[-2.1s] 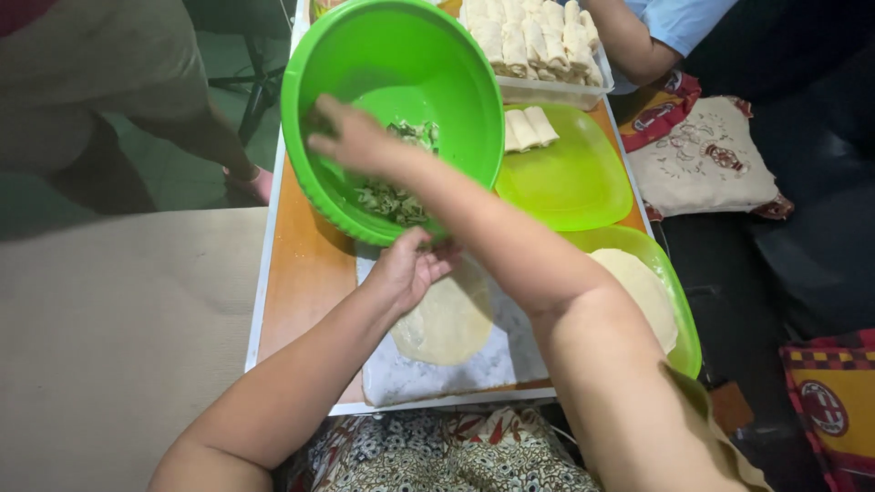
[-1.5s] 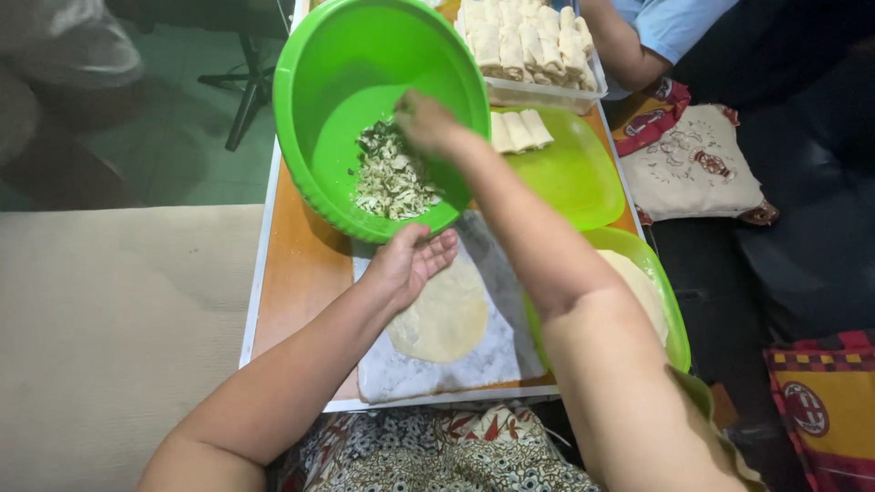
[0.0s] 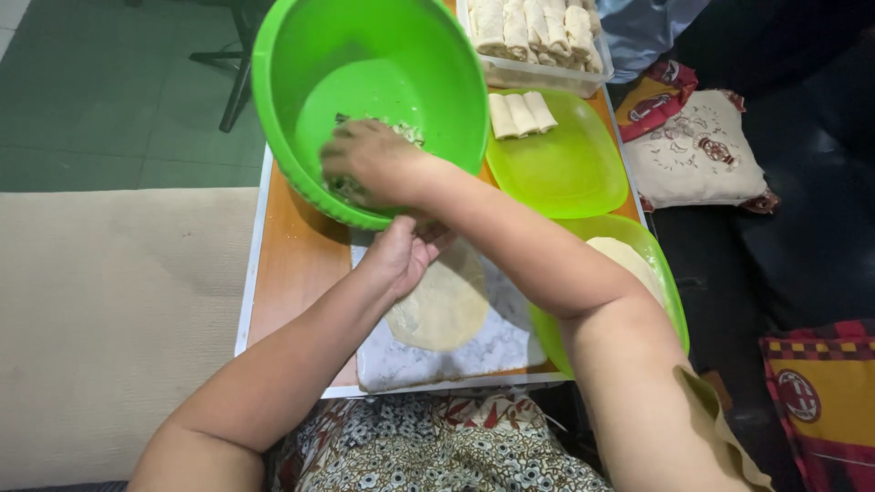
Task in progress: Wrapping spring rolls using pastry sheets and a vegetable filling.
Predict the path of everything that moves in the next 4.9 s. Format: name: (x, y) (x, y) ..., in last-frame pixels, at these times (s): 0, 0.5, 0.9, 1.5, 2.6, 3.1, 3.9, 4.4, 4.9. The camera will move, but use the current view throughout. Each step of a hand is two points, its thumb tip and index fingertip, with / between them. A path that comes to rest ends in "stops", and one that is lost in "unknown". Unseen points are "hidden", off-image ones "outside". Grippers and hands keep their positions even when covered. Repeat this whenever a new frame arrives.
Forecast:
right hand: (356, 192)/(333, 180) (429, 188)/(419, 188) (381, 140)/(359, 130) (403, 127)/(397, 123) (407, 125)/(393, 116) (385, 177)/(357, 148) (413, 133)/(391, 114) (365, 172)/(353, 162) (381, 170)/(374, 161)

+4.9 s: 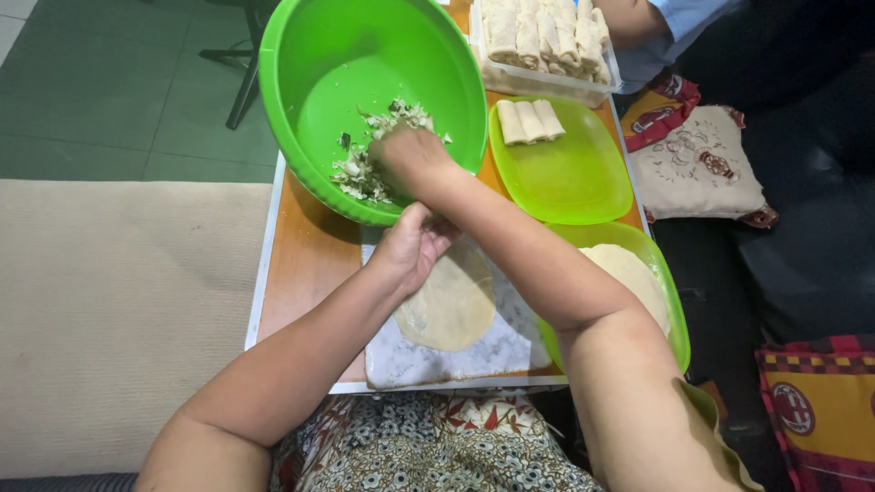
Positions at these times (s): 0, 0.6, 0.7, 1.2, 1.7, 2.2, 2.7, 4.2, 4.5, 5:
large green plastic bowl: (373, 104) (373, 100) (376, 100) (369, 101) (366, 129) (374, 152) (374, 154) (376, 113) (372, 111) (363, 117)
pinch of shredded vegetable filling: hidden hidden hidden (397, 122) (472, 231) (442, 299) stops
left hand: (434, 202)/(446, 199) (433, 202)/(446, 197) (433, 204)/(445, 199) (427, 194)/(448, 195) (420, 178)/(442, 180) (416, 180)/(439, 184) (417, 182)/(441, 185) (432, 202)/(442, 201) (434, 202)/(445, 198) (426, 195)/(440, 191)
right hand: (386, 169)/(379, 159) (378, 192)/(363, 164) (381, 181)/(370, 162) (391, 128)/(390, 124) (474, 242)/(466, 232) (447, 307)/(439, 292) (461, 294)/(455, 282) (364, 172)/(352, 151) (381, 148)/(373, 125) (416, 166)/(413, 147)

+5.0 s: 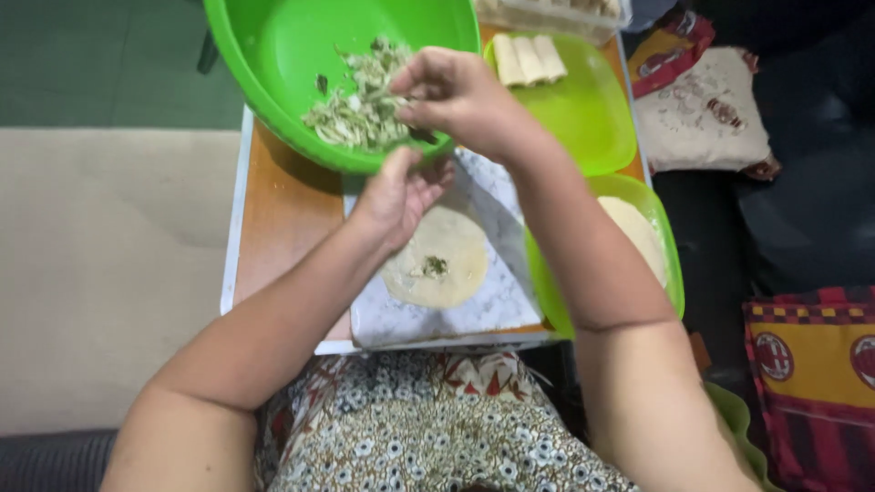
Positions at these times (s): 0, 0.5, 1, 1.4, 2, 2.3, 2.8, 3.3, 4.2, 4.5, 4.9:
large green plastic bowl: (342, 57) (348, 90) (366, 120) stops
left hand: (415, 151)/(431, 147) (396, 117)/(423, 123) (425, 241)/(430, 195) (420, 292)/(408, 236) (416, 292)/(415, 265) (415, 281)/(413, 269) (425, 291)/(436, 277) (431, 323)/(440, 277) (429, 274)/(427, 269) (427, 265)/(424, 259) (425, 260)/(422, 246)
right hand: (403, 119)/(401, 95) (441, 261)/(424, 256) (457, 260)/(443, 247) (460, 250)/(458, 243) (438, 291)/(444, 260) (467, 266)/(467, 255) (458, 304)/(455, 289) (452, 310)/(452, 301) (444, 282)/(445, 271) (447, 267)/(444, 256) (447, 267)/(441, 256)

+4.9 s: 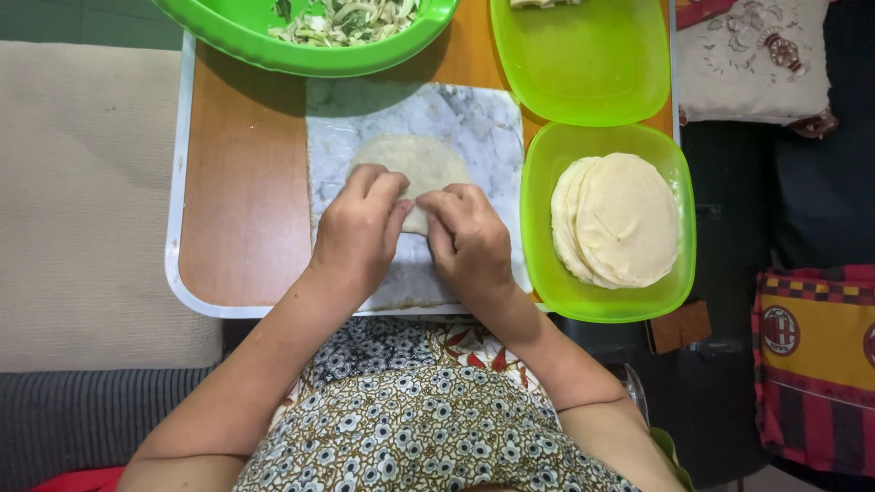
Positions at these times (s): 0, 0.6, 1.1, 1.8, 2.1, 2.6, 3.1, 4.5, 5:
left hand: (406, 203)/(404, 186) (403, 253)/(426, 216) (432, 268)/(446, 223) (460, 279)/(470, 220) (461, 246)/(453, 172) (444, 199)/(440, 142) (429, 189)/(429, 141) (374, 228)/(385, 207) (388, 244)/(405, 219)
right hand: (431, 214)/(424, 201) (434, 217)/(425, 202) (461, 251)/(460, 223) (466, 240)/(471, 232) (450, 244)/(455, 223) (445, 249)/(437, 224) (432, 254)/(420, 231) (402, 238)/(403, 215) (418, 230)/(421, 188)

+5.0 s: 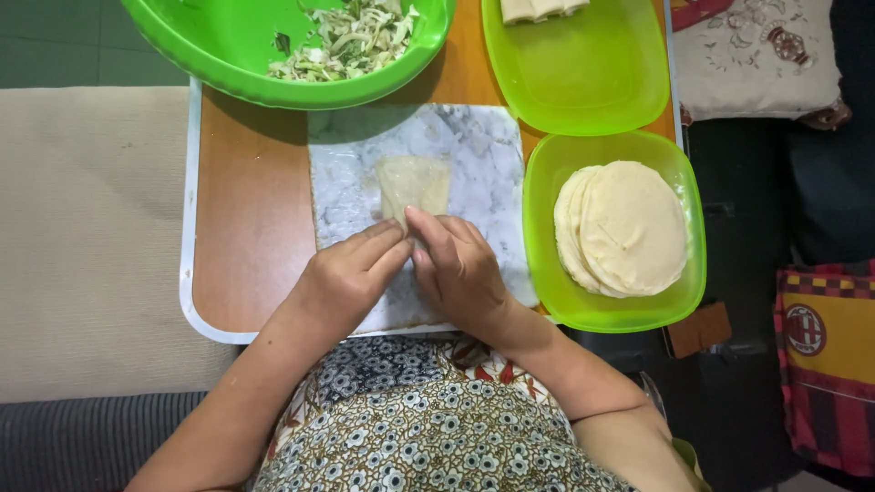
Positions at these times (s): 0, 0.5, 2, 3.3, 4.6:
left hand: (389, 264)/(404, 239) (394, 268)/(409, 244) (396, 229)/(405, 202) (391, 237)/(416, 209) (394, 268)/(418, 214)
right hand: (418, 248)/(415, 208) (430, 240)/(421, 208) (416, 272)/(403, 249) (412, 262)/(413, 240) (428, 239)/(421, 187)

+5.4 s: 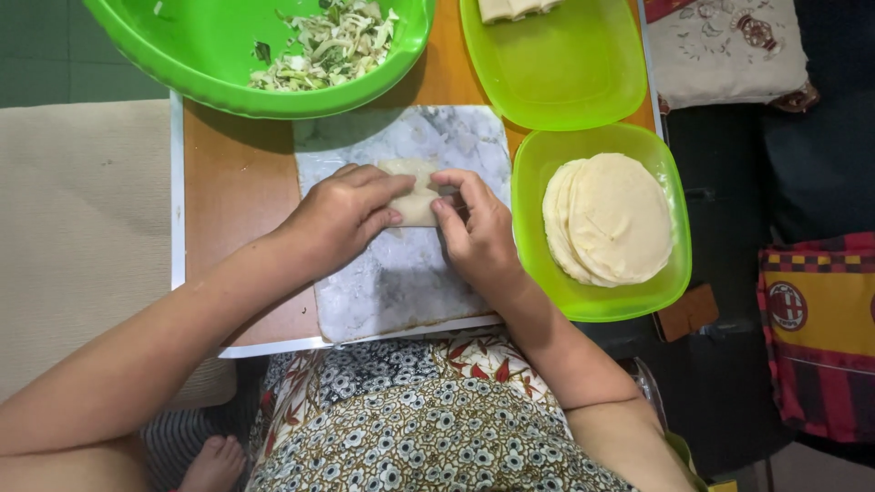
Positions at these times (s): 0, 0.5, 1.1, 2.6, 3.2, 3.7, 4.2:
thin pastry sheet: (410, 195) (408, 194) (409, 193) (398, 234) (394, 223) (394, 204) (397, 197)
left hand: (397, 220)/(410, 188) (390, 204)/(397, 183) (378, 215)/(386, 202) (381, 254)/(381, 229) (372, 235)/(375, 207) (377, 200)/(381, 174) (374, 219)/(387, 190)
right hand: (436, 203)/(436, 179) (439, 209)/(438, 199) (418, 225)/(417, 198) (409, 241)/(412, 224) (416, 226)/(407, 198) (411, 198)/(412, 169) (398, 234)/(404, 166)

